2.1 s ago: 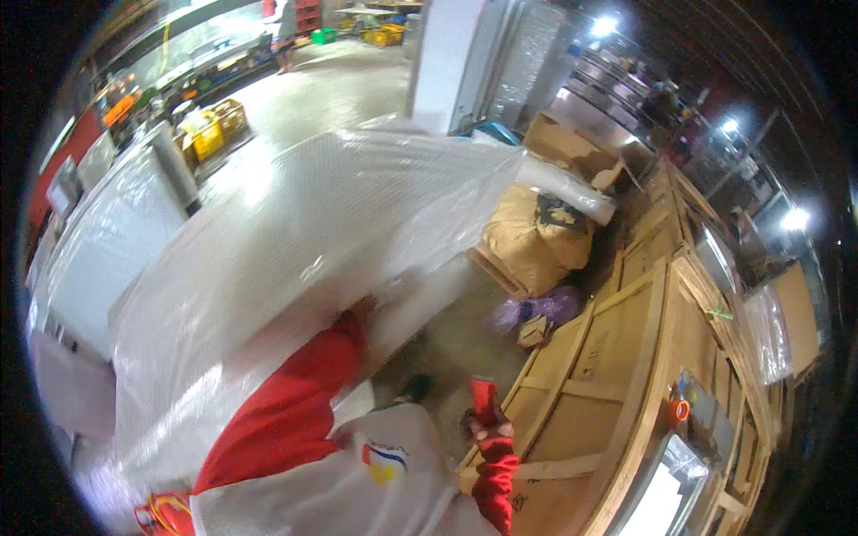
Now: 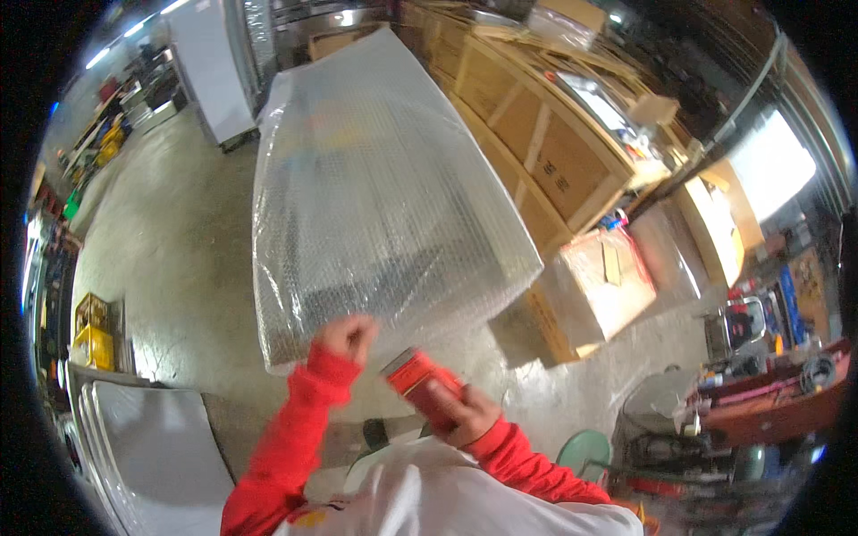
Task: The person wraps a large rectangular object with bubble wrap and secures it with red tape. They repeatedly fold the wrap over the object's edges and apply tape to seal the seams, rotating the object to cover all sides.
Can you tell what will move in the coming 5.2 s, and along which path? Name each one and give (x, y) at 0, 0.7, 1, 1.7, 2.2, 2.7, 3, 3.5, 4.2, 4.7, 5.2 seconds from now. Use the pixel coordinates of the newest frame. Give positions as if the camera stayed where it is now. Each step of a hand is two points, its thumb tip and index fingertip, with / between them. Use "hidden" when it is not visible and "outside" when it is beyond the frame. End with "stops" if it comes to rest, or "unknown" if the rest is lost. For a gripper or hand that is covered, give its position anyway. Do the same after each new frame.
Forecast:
red tape dispenser with clear tape roll: (421, 385) (479, 340) (475, 353) (478, 399) (452, 404) (445, 377) (442, 363) (437, 356) (418, 423) (416, 413) (428, 374)
left hand: (369, 330)/(368, 330) (453, 320)/(472, 287) (451, 325)/(478, 307) (456, 354)/(455, 337) (450, 361)/(449, 374) (437, 298)/(434, 296) (421, 270)/(435, 247) (407, 339)/(430, 325) (409, 378)/(411, 390) (418, 371)/(416, 377) (508, 313)/(508, 304)
right hand: (442, 418)/(435, 382) (471, 374)/(488, 335) (466, 379)/(483, 342) (465, 419)/(483, 394) (451, 434)/(467, 400) (435, 406)/(459, 371) (433, 392)/(447, 355) (431, 380)/(438, 351) (417, 454)/(433, 419) (408, 442)/(431, 414) (418, 382)/(449, 378)

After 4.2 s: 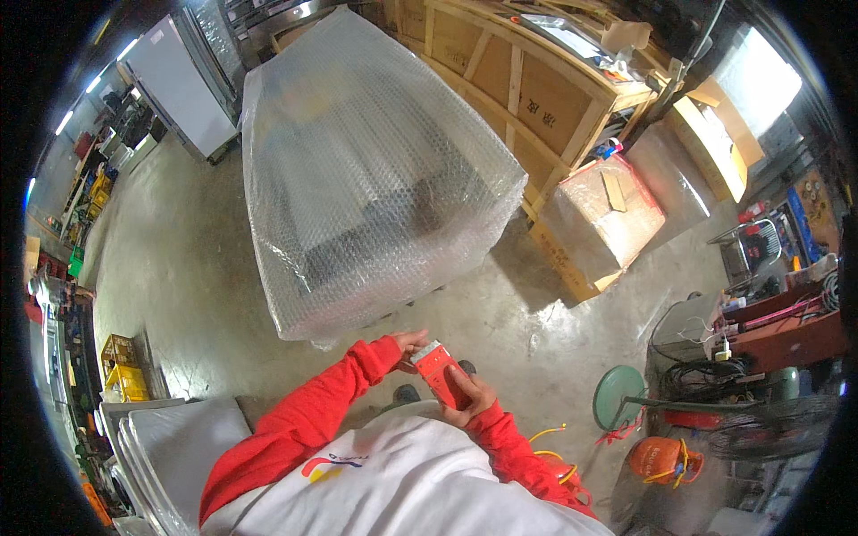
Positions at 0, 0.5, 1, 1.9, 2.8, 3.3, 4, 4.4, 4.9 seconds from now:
red tape dispenser with clear tape roll: (440, 374) (434, 362) (442, 322) (385, 325) (301, 372) (292, 345) (363, 383) (421, 354) (442, 287)
left hand: (424, 331)/(430, 345) (430, 318)/(430, 326) (514, 250)/(512, 241) (426, 267)/(440, 261) (328, 332)/(346, 322) (307, 324)/(334, 324) (391, 345)/(380, 350) (445, 318)/(431, 318) (511, 212)/(509, 204)
right hand: (444, 407)/(454, 367) (431, 395)/(450, 360) (433, 332)/(464, 324) (382, 335)/(403, 315) (296, 383)/(316, 363) (282, 350)/(302, 340) (344, 403)/(379, 395) (392, 373)/(435, 365) (444, 294)/(464, 277)

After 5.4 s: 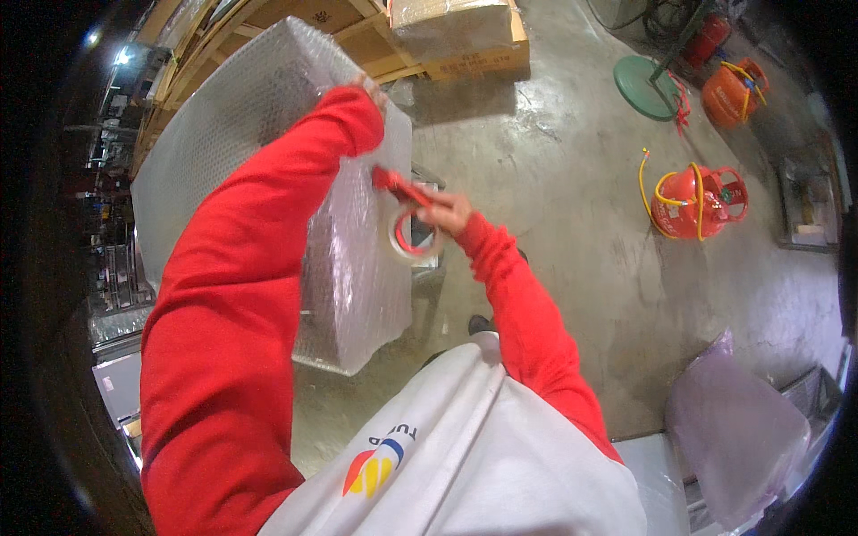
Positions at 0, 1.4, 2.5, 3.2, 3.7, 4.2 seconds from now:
red tape dispenser with clear tape roll: (410, 210) (522, 270) (478, 219) (391, 149) (422, 345) (454, 357)
left hand: (378, 126)/(375, 114) (398, 178)/(396, 170) (467, 179)/(463, 197) (382, 55)/(381, 44) (376, 278)/(373, 260) (384, 338)/(388, 321)
right hand: (422, 217)/(414, 190) (521, 292)/(533, 267) (483, 260)/(497, 209) (398, 143)/(399, 127) (436, 358)/(421, 323) (438, 357)/(426, 327)

